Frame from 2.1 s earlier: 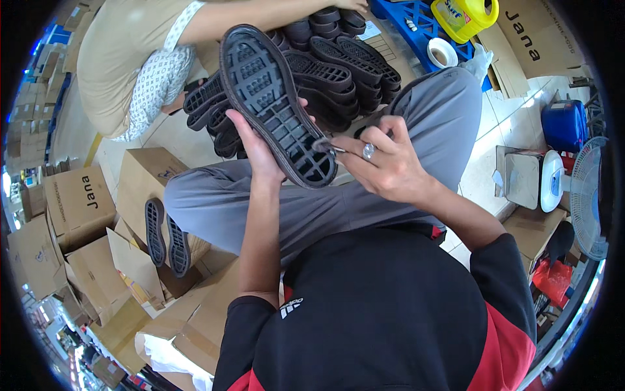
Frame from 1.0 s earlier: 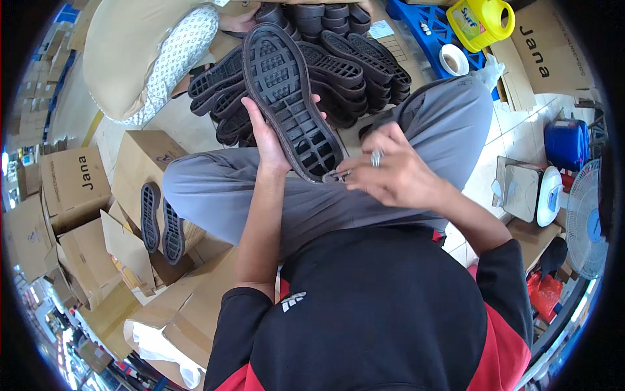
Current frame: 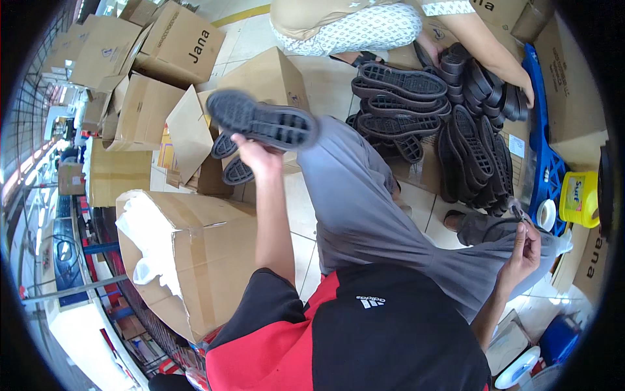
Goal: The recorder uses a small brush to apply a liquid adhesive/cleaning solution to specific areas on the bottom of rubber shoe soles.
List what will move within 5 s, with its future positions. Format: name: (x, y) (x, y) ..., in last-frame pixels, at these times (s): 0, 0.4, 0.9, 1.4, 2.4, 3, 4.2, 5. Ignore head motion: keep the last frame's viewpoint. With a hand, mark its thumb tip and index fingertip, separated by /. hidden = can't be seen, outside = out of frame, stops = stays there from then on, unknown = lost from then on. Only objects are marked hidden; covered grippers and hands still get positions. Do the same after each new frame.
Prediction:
small glue brush: (520, 212) (496, 199) (536, 192) (556, 233) (556, 229) hidden (513, 176) (444, 224)
dark rubber shoe sole: (262, 120) (239, 130) stops
dark rubber shoe sole: (402, 80) (402, 80) (402, 80) (395, 81) (402, 104) (450, 214) (457, 193) (456, 169)
left hand: (232, 138)/(250, 113) (233, 142)/(235, 135) (377, 72)/(372, 75) (393, 91)/(387, 89) (395, 104)/(394, 103) (414, 188)/(457, 169) (423, 159)/(464, 185) (419, 125)/(470, 148)
right hand: (522, 228)/(522, 223) (501, 212)/(503, 210) (539, 205)/(539, 204) (557, 239)/(557, 240) (560, 232)/(556, 233) (580, 248)/(579, 237) (524, 187)/(517, 187) (450, 233)/(454, 234)

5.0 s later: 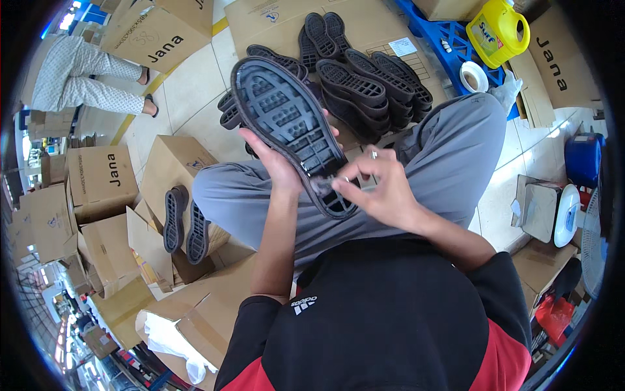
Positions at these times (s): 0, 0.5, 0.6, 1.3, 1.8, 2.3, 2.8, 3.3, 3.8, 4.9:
small glue brush: (328, 184) (317, 85) (309, 67) (337, 202) (315, 134) (334, 139) (401, 75) (376, 91) (364, 99) (476, 84)
dark rubber shoe sole: (293, 135) (319, 147) (324, 151) (279, 128) (303, 131) (303, 134) (158, 212) (195, 239) (189, 233) (191, 233)
left hand: (237, 132)/(306, 101) (260, 128)/(339, 118) (267, 130)/(346, 121) (223, 122)/(290, 90) (247, 117)/(306, 95) (252, 114)/(313, 92) (156, 243)/(149, 212) (199, 261)/(212, 267) (190, 245)/(197, 258) (259, 139)/(259, 136)
right hand: (340, 187)/(347, 183) (345, 104)/(347, 95) (336, 85)/(336, 77) (357, 210)/(356, 208) (341, 156)/(337, 148) (352, 144)/(353, 136) (414, 80)/(413, 79) (391, 92)/(393, 96) (378, 97)/(379, 99) (479, 86)/(482, 87)

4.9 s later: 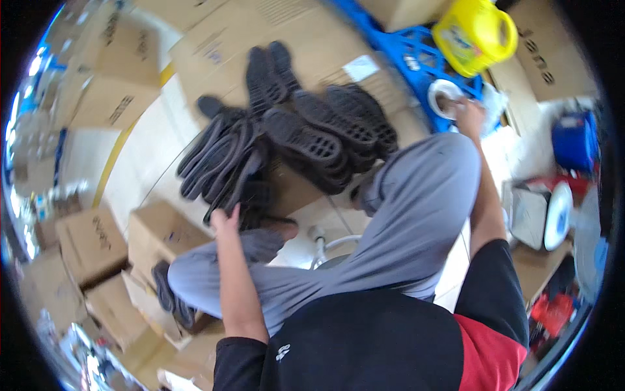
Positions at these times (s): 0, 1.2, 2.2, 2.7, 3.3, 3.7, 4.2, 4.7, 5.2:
small glue brush: (449, 104) (265, 207) (286, 308) (239, 223) (290, 306) (244, 285) (286, 306) (257, 288) (316, 203)
dark rubber shoe sole: (234, 186) (275, 268) (229, 283) (248, 282) (209, 288) (235, 283) (221, 272) (198, 283) (142, 298)
left hand: (222, 206)/(222, 201) (245, 270)/(291, 248) (204, 263)/(252, 238) (218, 267)/(270, 248) (191, 262)/(233, 238) (208, 253)/(241, 229) (201, 247)/(243, 225) (191, 254)/(224, 234) (146, 301)/(145, 285)
right hand: (452, 106)/(456, 105) (284, 206)/(284, 212) (301, 309)/(306, 309) (276, 242)/(267, 237) (310, 314)/(306, 316) (260, 285)/(256, 284) (309, 308)/(305, 310) (281, 286)/(276, 293) (333, 206)/(335, 208)

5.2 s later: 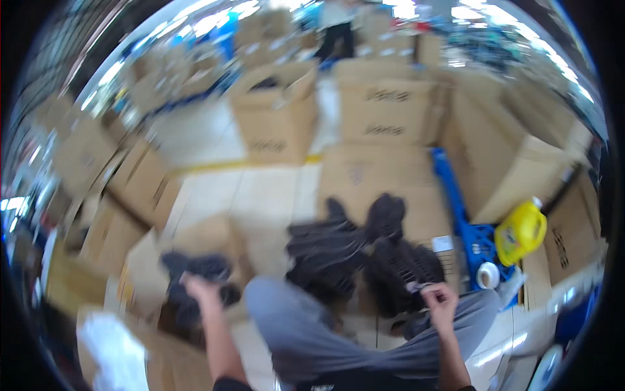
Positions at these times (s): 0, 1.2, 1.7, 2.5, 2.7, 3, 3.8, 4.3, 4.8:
small glue brush: (418, 286) (404, 293) (396, 297) (423, 277) (427, 271) (434, 273) (496, 273) (485, 279) (489, 277)
dark rubber shoe sole: (196, 266) (182, 245) (204, 261) (200, 273) stops
dark rubber shoe sole: (335, 255) (335, 255) (335, 255) (335, 255) (335, 255) (335, 255) (350, 238) (419, 220) (503, 236)
left hand: (184, 271)/(194, 262) (175, 258)/(177, 261) (185, 258)/(183, 260) (216, 235)/(215, 230) (294, 238)/(289, 225) (287, 249)/(276, 248) (295, 238)/(294, 241) (311, 263)/(317, 255) (363, 289)/(384, 258)
right hand: (426, 291)/(427, 292) (408, 296)/(411, 295) (400, 301)/(403, 300) (429, 279)/(429, 281) (434, 275)/(434, 277) (439, 274)/(439, 277) (499, 271)/(500, 274) (483, 282)/(484, 282) (491, 278)/(492, 279)

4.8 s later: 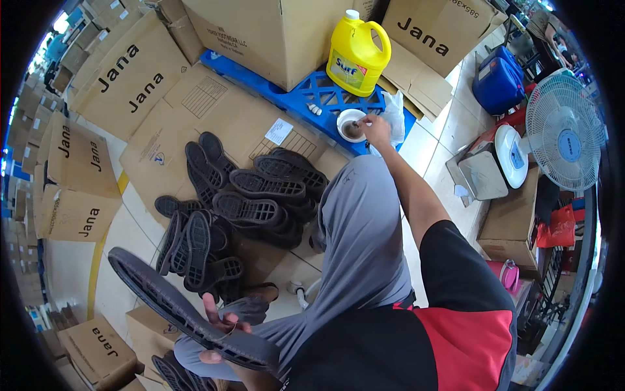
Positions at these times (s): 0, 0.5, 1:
small glue brush: (357, 124) (358, 107) (228, 229)
dark rubber shoe sole: (192, 311) (254, 268) (261, 279)
left hand: (199, 358)/(189, 295) (221, 289)/(262, 259) (240, 307)/(274, 272)
right hand: (360, 125)/(363, 123) (369, 108)/(364, 112) (244, 224)/(244, 228)

